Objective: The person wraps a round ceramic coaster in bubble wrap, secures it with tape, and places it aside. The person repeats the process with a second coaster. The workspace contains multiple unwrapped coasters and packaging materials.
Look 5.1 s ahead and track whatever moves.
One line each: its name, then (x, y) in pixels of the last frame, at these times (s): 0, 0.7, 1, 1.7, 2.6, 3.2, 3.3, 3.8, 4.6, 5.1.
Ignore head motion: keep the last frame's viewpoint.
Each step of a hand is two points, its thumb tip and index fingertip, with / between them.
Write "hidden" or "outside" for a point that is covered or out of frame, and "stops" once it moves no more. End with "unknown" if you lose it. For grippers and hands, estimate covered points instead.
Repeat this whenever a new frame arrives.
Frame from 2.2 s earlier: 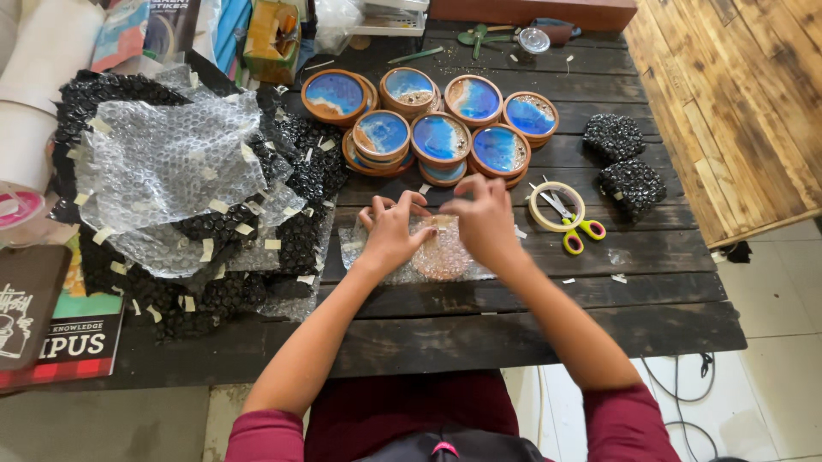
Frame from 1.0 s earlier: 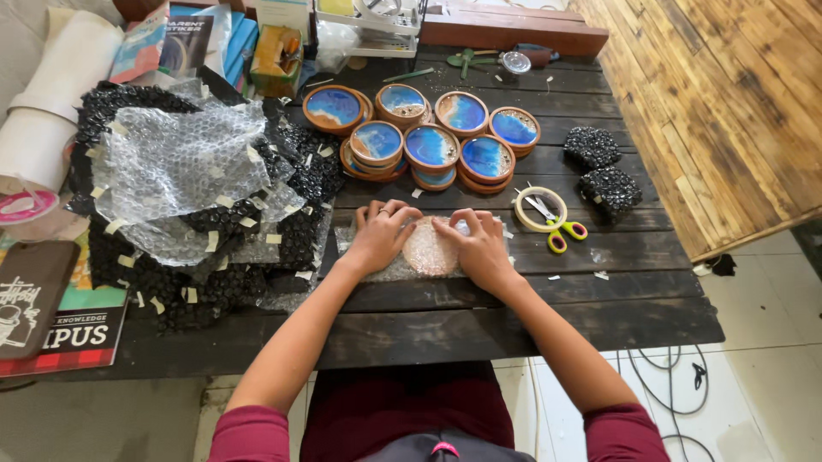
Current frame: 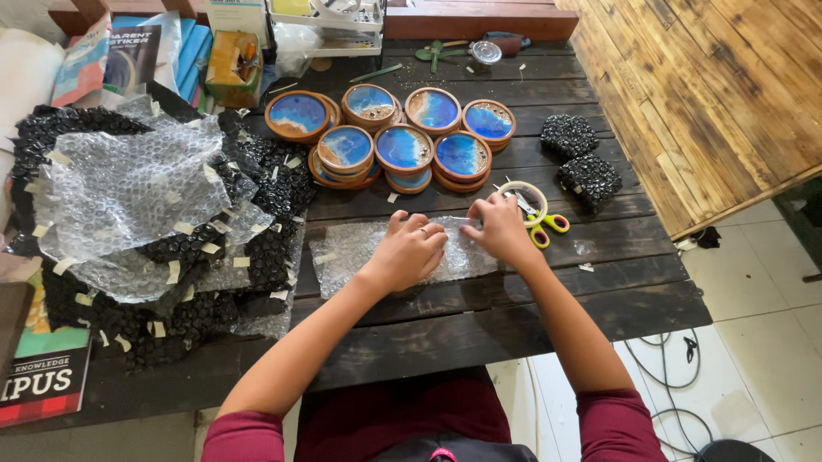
round coaster in clear bubble wrap: (430, 249) (414, 256) (407, 255) (405, 253) (390, 253) (396, 261) (397, 262) (392, 260) stops
left hand: (442, 251)/(442, 242) (415, 264)/(423, 229) (412, 272)/(427, 241) (415, 286)/(423, 258) (416, 285)/(416, 267) (399, 247)/(408, 233) (401, 243)/(406, 235) (407, 221)/(394, 231) (383, 216)/(387, 234) (368, 217)/(383, 236)
right hand: (465, 231)/(472, 219) (435, 251)/(439, 244) (435, 269)/(433, 258) (466, 259)/(464, 255) (420, 235)/(424, 232) (416, 254)/(420, 240) (415, 255)/(419, 241) (413, 255)/(410, 251) (405, 271)/(400, 246) (403, 272)/(393, 246)

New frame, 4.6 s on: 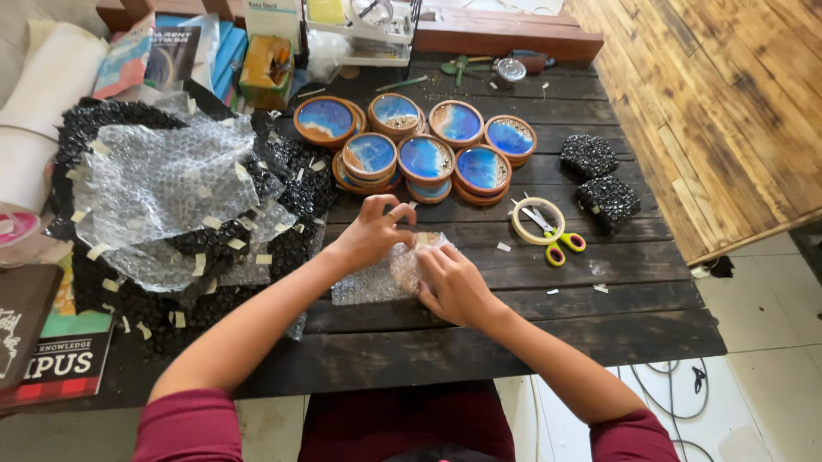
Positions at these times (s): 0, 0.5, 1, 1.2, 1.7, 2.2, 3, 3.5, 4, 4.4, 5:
round coaster in clear bubble wrap: (406, 269) (405, 268) (406, 267) (406, 268) (406, 269) (407, 267) (418, 264) (445, 260) (432, 256) (435, 249) (435, 249)
left hand: (402, 227)/(405, 244) (388, 226)/(401, 247) (387, 230)/(399, 247) (396, 234)/(403, 248) (403, 233)/(406, 246) (396, 243)/(405, 250) (421, 302)/(414, 300) (404, 268)/(384, 231) (427, 240)/(422, 236) (433, 229)/(427, 227) (419, 234)/(410, 213)
right hand: (421, 283)/(417, 258) (419, 283)/(411, 257) (428, 276)/(417, 250) (426, 278)/(418, 251) (419, 270)/(417, 257) (424, 290)/(421, 264) (449, 239)/(443, 226) (461, 256)/(459, 236) (453, 244)/(451, 240) (448, 223)/(451, 219) (456, 221)/(464, 216)

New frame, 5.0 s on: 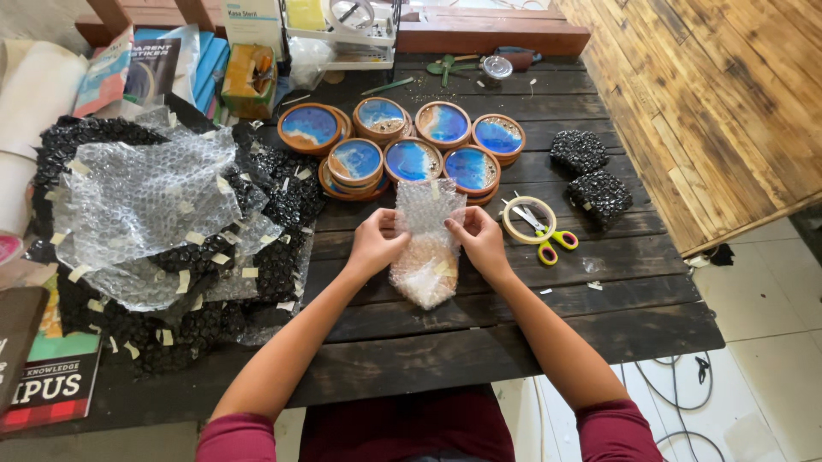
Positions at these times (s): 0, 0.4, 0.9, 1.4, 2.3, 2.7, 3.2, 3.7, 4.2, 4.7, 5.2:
round coaster in clear bubble wrap: (425, 252) (429, 256) (436, 262) (435, 267) (426, 256) (423, 259) (426, 258) (428, 256) (434, 262) (435, 265) (428, 269)
left hand: (407, 237)/(398, 217) (419, 244)/(414, 229) (430, 282)/(435, 259) (442, 307)/(437, 265) (411, 225)/(395, 199) (409, 224)/(396, 207) (414, 218)/(409, 208) (422, 227)/(410, 206) (438, 289)/(430, 261) (435, 307)/(436, 268) (435, 307)/(432, 271)
right hand: (444, 222)/(452, 217) (445, 226)/(456, 214) (454, 227)/(458, 218) (450, 229)/(455, 216) (451, 217)/(467, 199) (439, 246)/(433, 243) (453, 240)/(449, 226) (454, 240)/(436, 235) (461, 235)/(469, 203) (463, 241)/(456, 212) (446, 229)/(444, 223)

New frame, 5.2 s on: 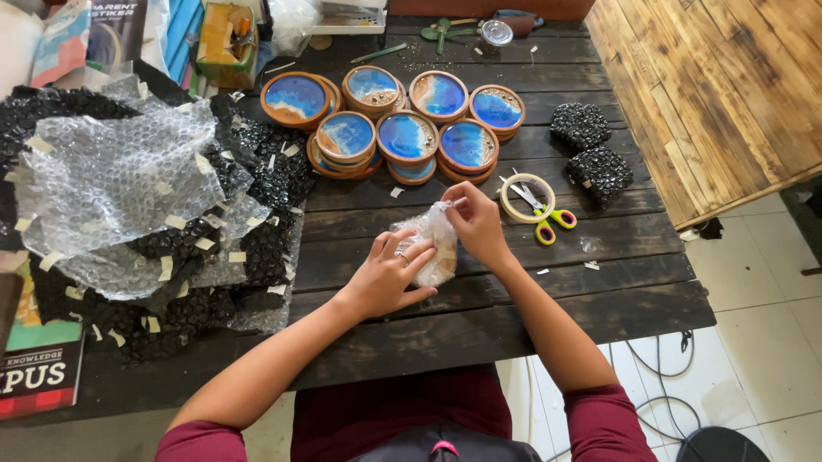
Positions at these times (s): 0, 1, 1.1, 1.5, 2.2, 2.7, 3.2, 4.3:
left hand: (436, 289)/(433, 251) (438, 291)/(420, 232) (436, 290)/(418, 229) (433, 293)/(421, 235) (403, 195)/(390, 173) (406, 197)/(417, 184) (420, 196)/(425, 193) (420, 205)/(394, 162)
right hand: (447, 208)/(445, 201) (440, 242)/(428, 235) (459, 232)/(441, 217) (447, 231)/(454, 205) (454, 213)/(443, 205) (452, 217)/(442, 212) (441, 203)/(449, 199) (449, 216)/(433, 198)

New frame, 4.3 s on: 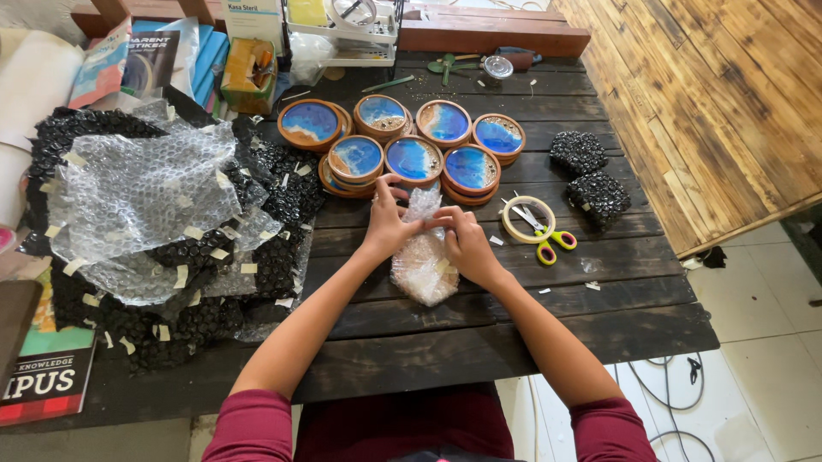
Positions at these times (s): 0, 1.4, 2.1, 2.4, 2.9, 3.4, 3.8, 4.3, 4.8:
round coaster in clear bubble wrap: (424, 259) (427, 267) (433, 255) (434, 257) (432, 251) (433, 253) (440, 255) (432, 269) (435, 274)
left hand: (422, 224)/(398, 182) (428, 298)/(423, 265) (437, 296)/(430, 279) (435, 302)/(430, 279) (432, 298)/(430, 279) (433, 300)/(433, 278) (448, 262)/(457, 246) (474, 224)/(490, 221) (479, 225)/(491, 220)
right hand: (450, 234)/(435, 216) (445, 269)/(439, 270) (458, 292)/(436, 272) (458, 294)/(439, 277) (438, 278)/(435, 276) (456, 288)/(437, 270) (460, 310)/(443, 285) (459, 316)/(441, 279) (517, 237)/(516, 229)

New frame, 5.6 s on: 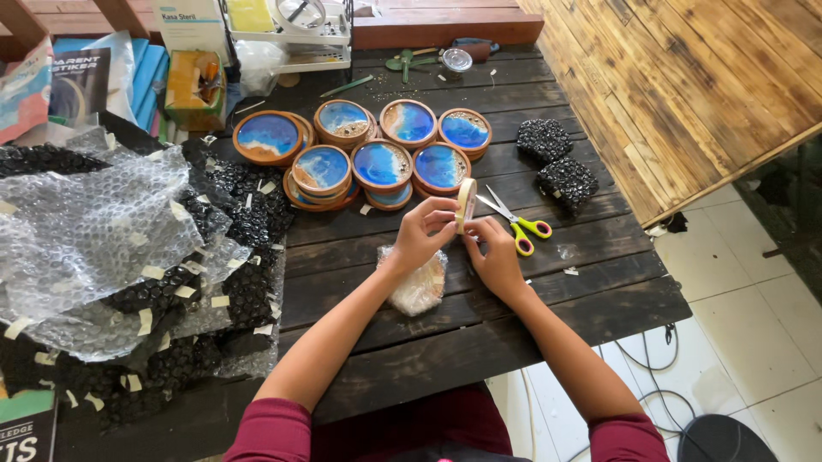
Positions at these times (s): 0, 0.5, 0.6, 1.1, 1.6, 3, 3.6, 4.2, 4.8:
roll of masking tape: (466, 205) (460, 211) (459, 211) (475, 210) (470, 212) (472, 211) (473, 202) (476, 202) (478, 222)
yellow-handled scissors: (516, 223) (516, 223) (516, 223) (516, 223) (516, 223) (549, 251) (455, 256) (451, 232) (518, 227)
left hand: (457, 224)/(457, 204) (456, 220)/(454, 213) (459, 219)/(455, 204) (461, 223)/(454, 218) (444, 210)/(443, 213) (439, 208)/(438, 209) (429, 205)/(429, 206) (432, 204)/(431, 204) (443, 214)/(440, 212)
right hand: (463, 235)/(462, 227) (460, 241)/(463, 233) (464, 237)/(465, 229) (479, 234)/(475, 225) (490, 217)/(485, 209) (555, 268)/(545, 256) (448, 270)/(445, 271) (441, 243)/(445, 246) (492, 234)/(514, 209)

